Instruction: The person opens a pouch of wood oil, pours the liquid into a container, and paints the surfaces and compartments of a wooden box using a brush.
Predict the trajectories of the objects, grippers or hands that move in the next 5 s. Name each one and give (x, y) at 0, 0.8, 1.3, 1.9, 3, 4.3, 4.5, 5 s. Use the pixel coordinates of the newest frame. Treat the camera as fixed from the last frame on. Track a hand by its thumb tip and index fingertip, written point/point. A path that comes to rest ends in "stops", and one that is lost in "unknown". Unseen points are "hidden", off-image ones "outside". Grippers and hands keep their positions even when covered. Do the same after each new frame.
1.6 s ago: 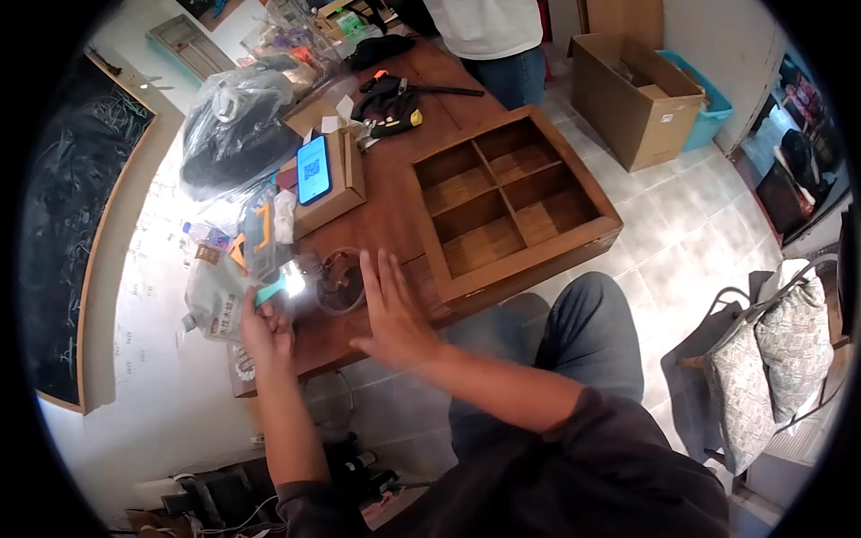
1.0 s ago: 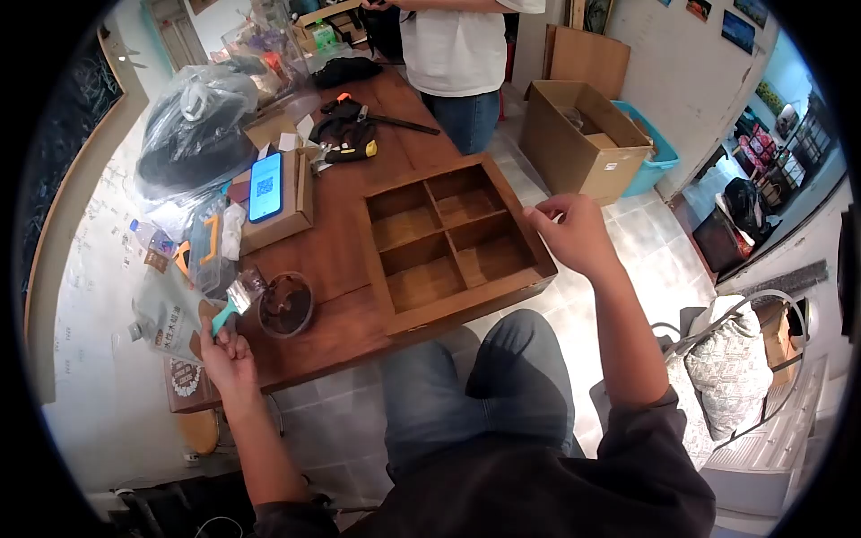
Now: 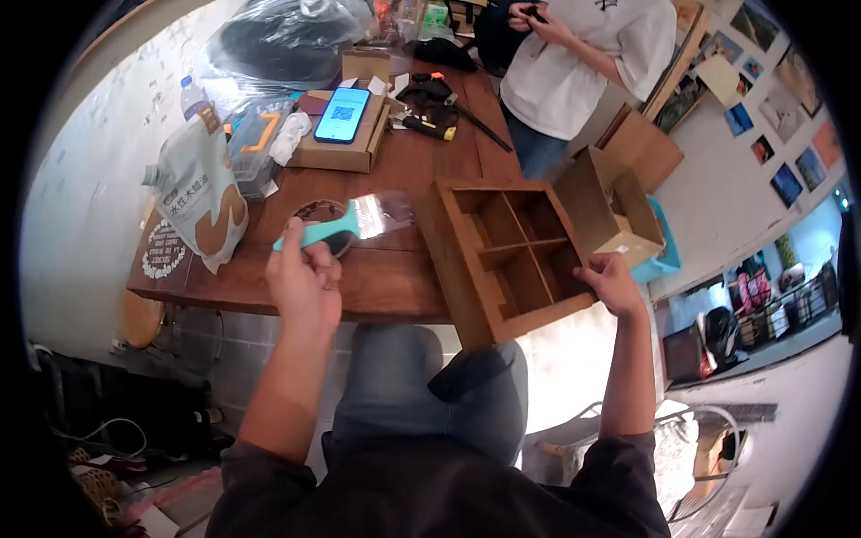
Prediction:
wooden box with four compartments: (500, 261) (513, 265) (497, 273) (492, 264) (506, 280) stops
paintbrush with teal handle: (346, 223) (394, 195) (342, 261) (360, 294) (436, 330) (434, 352) (430, 320) (473, 377)
left hand: (293, 219)/(308, 231) (323, 181)/(347, 194) (278, 258)/(303, 261) (302, 294)/(324, 299) (373, 325)/(391, 324) (428, 377)/(424, 368) (426, 340)/(417, 329) (465, 403)/(464, 390)
right hand: (576, 269)/(577, 275) (578, 269)/(576, 274) (571, 259)/(567, 255) (563, 329)/(537, 330) (575, 347)/(536, 324) (559, 348)/(529, 324) stops

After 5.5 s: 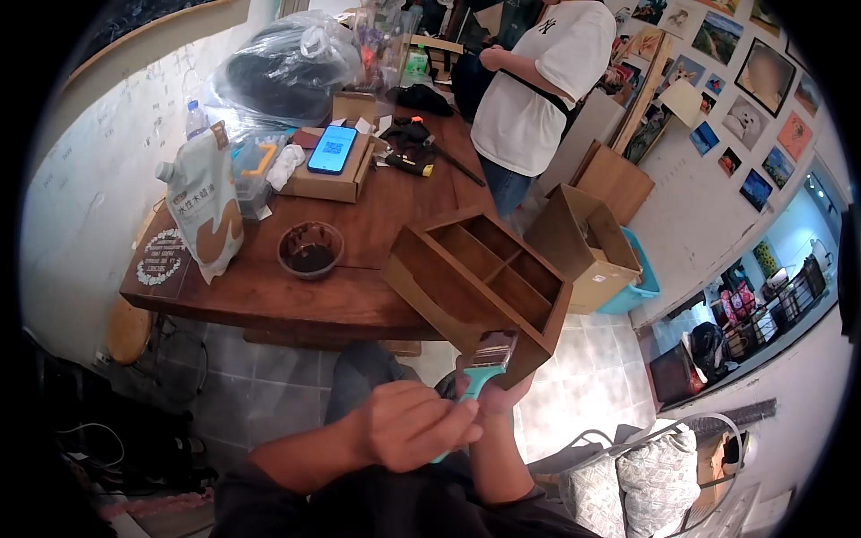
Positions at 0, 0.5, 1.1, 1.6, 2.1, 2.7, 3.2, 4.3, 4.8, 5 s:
wooden box with four compartments: (478, 292) (479, 292) (479, 292) (487, 291) (506, 289) (495, 288) (488, 284) (481, 279) (478, 276) (478, 271)
paintbrush with teal handle: (475, 383) (404, 297) (399, 329) (334, 245) (341, 266) (392, 323) (388, 299) (387, 305) (371, 264) (406, 298)
left hand: (466, 417)/(473, 402) (404, 324)/(396, 309) (393, 346)/(386, 331) (301, 248)/(315, 245) (316, 276)/(329, 269) (375, 336)/(376, 321) (383, 322)/(380, 311) (393, 340)/(388, 324) (349, 275)/(356, 269) (395, 319)/(392, 305)
right hand: (542, 352)/(505, 323) (542, 349)/(502, 325) (538, 346)/(503, 323) (544, 343)/(516, 321) (559, 339)/(533, 319) (549, 335)/(526, 315) (547, 331)/(517, 311) (545, 335)/(514, 308) (539, 323)/(507, 303) (538, 320)/(505, 300)

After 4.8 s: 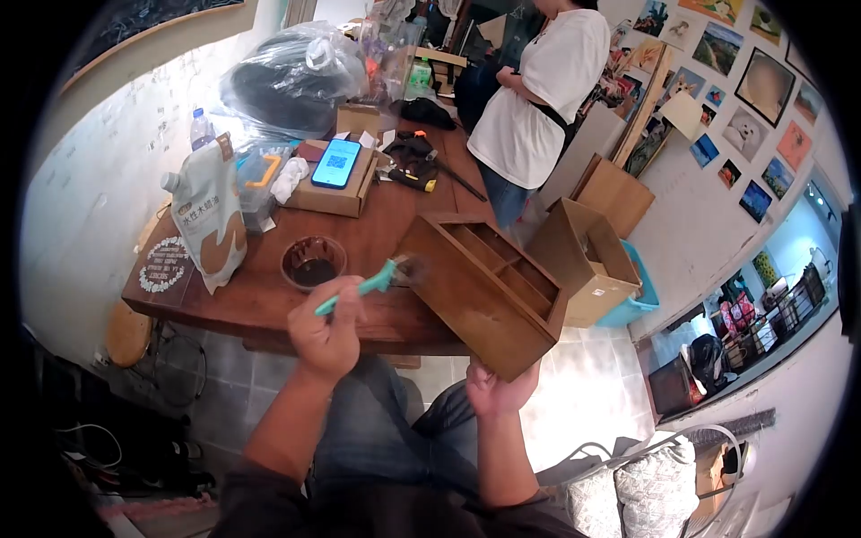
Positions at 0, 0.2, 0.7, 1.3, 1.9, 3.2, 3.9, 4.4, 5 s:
wooden box with four compartments: (479, 293) (478, 288) (480, 285) (475, 290) (464, 318) (470, 297) (473, 285) stops
paintbrush with teal handle: (375, 282) (409, 317) (383, 288) (395, 315) (356, 338) (389, 315) (398, 331) (407, 336) (371, 280)
left hand: (354, 293)/(360, 286) (398, 337)/(395, 323) (364, 302)/(367, 290) (385, 343)/(387, 329) (341, 365)/(339, 347) (339, 306)/(359, 308) (411, 372)/(411, 353) (413, 374)/(411, 355) (379, 311)/(376, 293)

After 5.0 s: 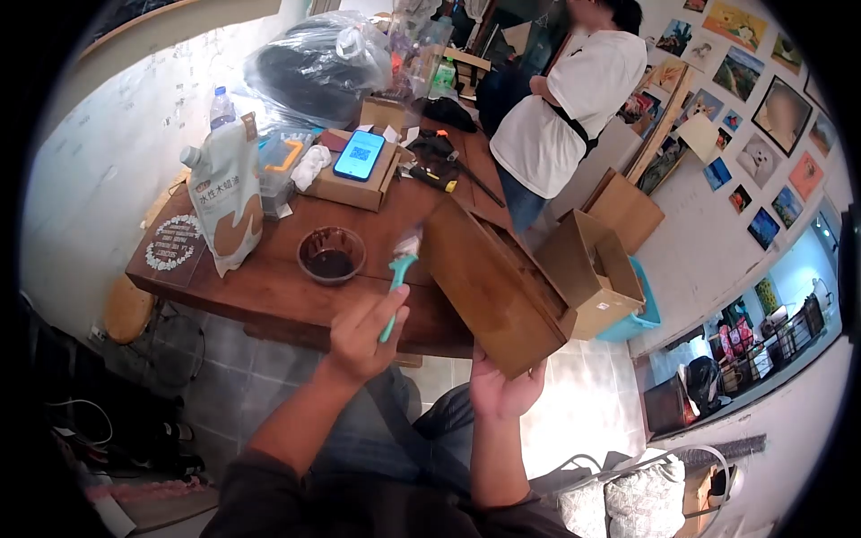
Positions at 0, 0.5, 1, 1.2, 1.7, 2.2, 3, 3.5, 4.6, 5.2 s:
wooden box with four compartments: (494, 285) (494, 284) (491, 287) (490, 291) (487, 303) (479, 320) (472, 328) (469, 341) (473, 323) (473, 309)
paintbrush with teal handle: (398, 277) (421, 310) (410, 275) (449, 324) (461, 362) (435, 403) (349, 344) (349, 352) (375, 357) (459, 415)
left hand: (403, 309)/(403, 290) (421, 345)/(422, 331) (373, 280)/(391, 270) (440, 358)/(450, 344) (458, 395)/(463, 383) (422, 440)/(425, 431) (309, 326)/(330, 331) (303, 332)/(325, 338) (322, 337)/(347, 342) (436, 432)/(446, 413)
right hand: (545, 347)/(529, 314) (544, 346)/(530, 312) (544, 347)/(528, 314) (539, 350)/(520, 317) (545, 345)/(522, 315) (543, 378)/(513, 348) (528, 374)/(495, 351) (519, 372)/(491, 350) (560, 350)/(544, 329) (538, 336)/(557, 318)

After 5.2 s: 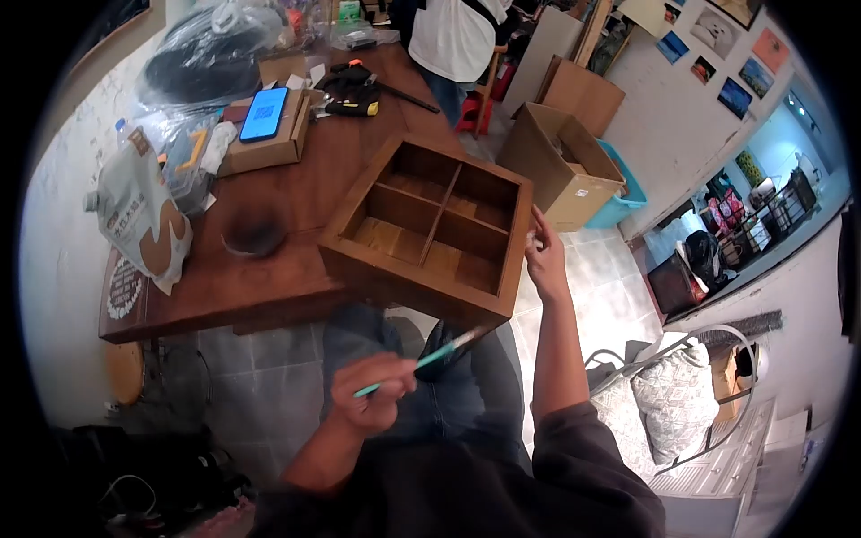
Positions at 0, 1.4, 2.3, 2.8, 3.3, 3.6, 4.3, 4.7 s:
wooden box with four compartments: (430, 229) (418, 214) (419, 216) (418, 213) (445, 201) stops
paintbrush with teal handle: (424, 362) (356, 316) (336, 313) (299, 300) (427, 315) (344, 255) (432, 351) (379, 298)
left hand: (401, 389)/(409, 362) (333, 349)/(338, 331) (333, 346)/(329, 330) (315, 335)/(319, 317) (420, 340)/(418, 322) (340, 283)/(342, 263) (430, 375)/(431, 356) (371, 321)/(374, 304)
right hand: (510, 239)/(528, 214) (485, 233)/(499, 196) (485, 234)/(498, 197) (487, 233)/(498, 199) (523, 225)/(526, 202) stops

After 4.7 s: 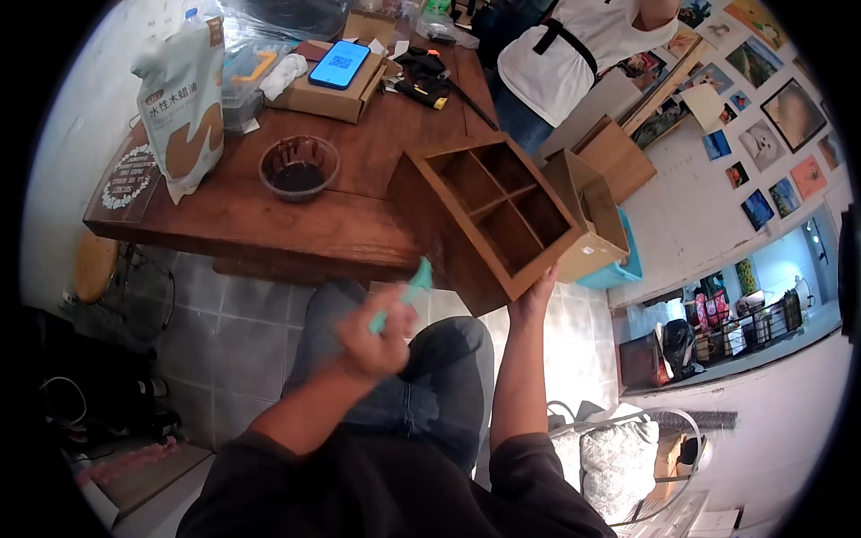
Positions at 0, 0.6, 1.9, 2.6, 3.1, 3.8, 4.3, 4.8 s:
paintbrush with teal handle: (410, 286) (414, 318) (432, 270) (442, 286) (418, 307) (463, 323) (451, 343) (368, 191)
left hand: (395, 306)/(402, 291) (383, 322)/(397, 319) (427, 310)/(427, 277) (436, 323)/(443, 294) (361, 317)/(388, 301) (451, 352)/(464, 327) (424, 366)/(440, 347) (360, 216)/(367, 194)

